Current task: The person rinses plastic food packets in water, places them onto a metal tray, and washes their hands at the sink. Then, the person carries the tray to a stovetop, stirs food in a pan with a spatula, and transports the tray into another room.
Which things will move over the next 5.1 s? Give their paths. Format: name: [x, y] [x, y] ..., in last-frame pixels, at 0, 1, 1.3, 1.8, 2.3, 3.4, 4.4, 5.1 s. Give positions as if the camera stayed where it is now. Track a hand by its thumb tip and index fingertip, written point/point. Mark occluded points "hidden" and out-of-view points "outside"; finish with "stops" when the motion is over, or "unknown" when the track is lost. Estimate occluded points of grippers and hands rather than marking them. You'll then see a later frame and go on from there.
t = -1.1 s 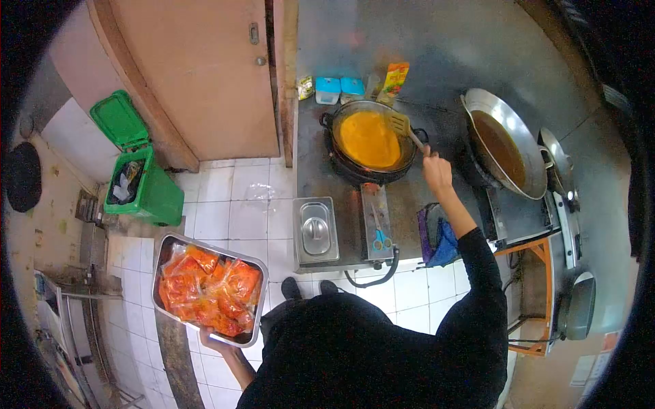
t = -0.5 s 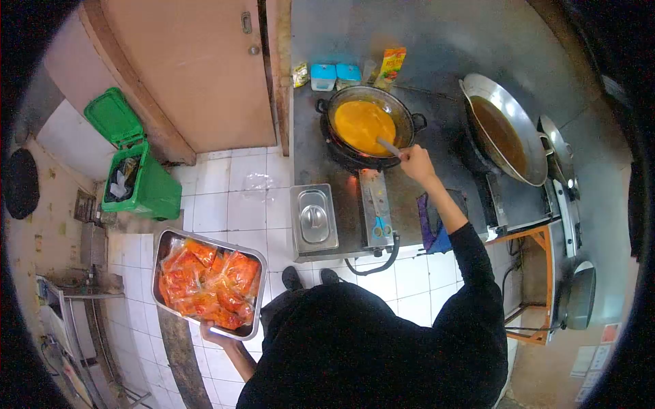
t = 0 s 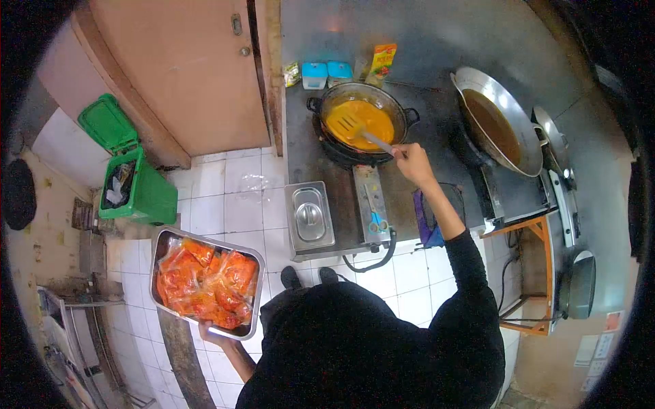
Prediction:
metal tray of orange food packets: [207, 282] [207, 284] [207, 283] [208, 282] [209, 280] [215, 278] [196, 337] [203, 351]
slotted spatula with grey handle: [368, 136] [383, 130] [377, 122] [397, 119] [394, 131] [422, 162] hidden hidden
left hand: [208, 323]/[201, 298] [208, 322]/[203, 297] [208, 324]/[202, 297] [208, 322]/[201, 294] [208, 322]/[202, 294] [216, 322]/[208, 292] [225, 363]/[218, 354] [236, 344]/[235, 342]
right hand: [396, 153]/[394, 151] [406, 142]/[406, 138] [399, 137]/[399, 134] [417, 141]/[418, 134] [404, 173]/[408, 173] [433, 206]/[423, 215] [275, 250]/[277, 250] [193, 278]/[197, 279]

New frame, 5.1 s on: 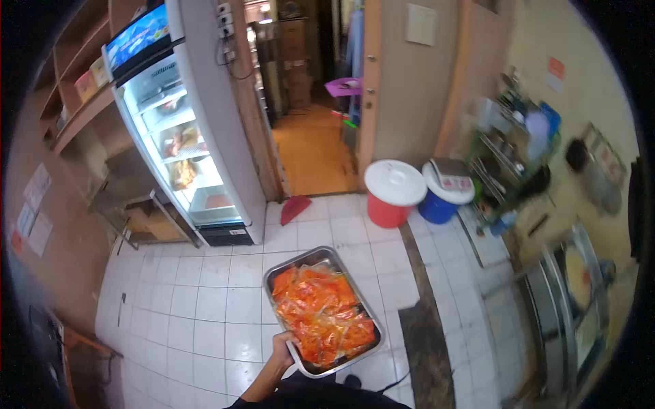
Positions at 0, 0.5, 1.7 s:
metal tray of orange food packets: [323, 311] [325, 306] [287, 283]
left hand: [293, 337]/[295, 339] [301, 334]/[304, 335] [260, 298]/[266, 301]
right hand: [403, 355]/[401, 356] [412, 340]/[410, 341] [314, 240]/[308, 252]

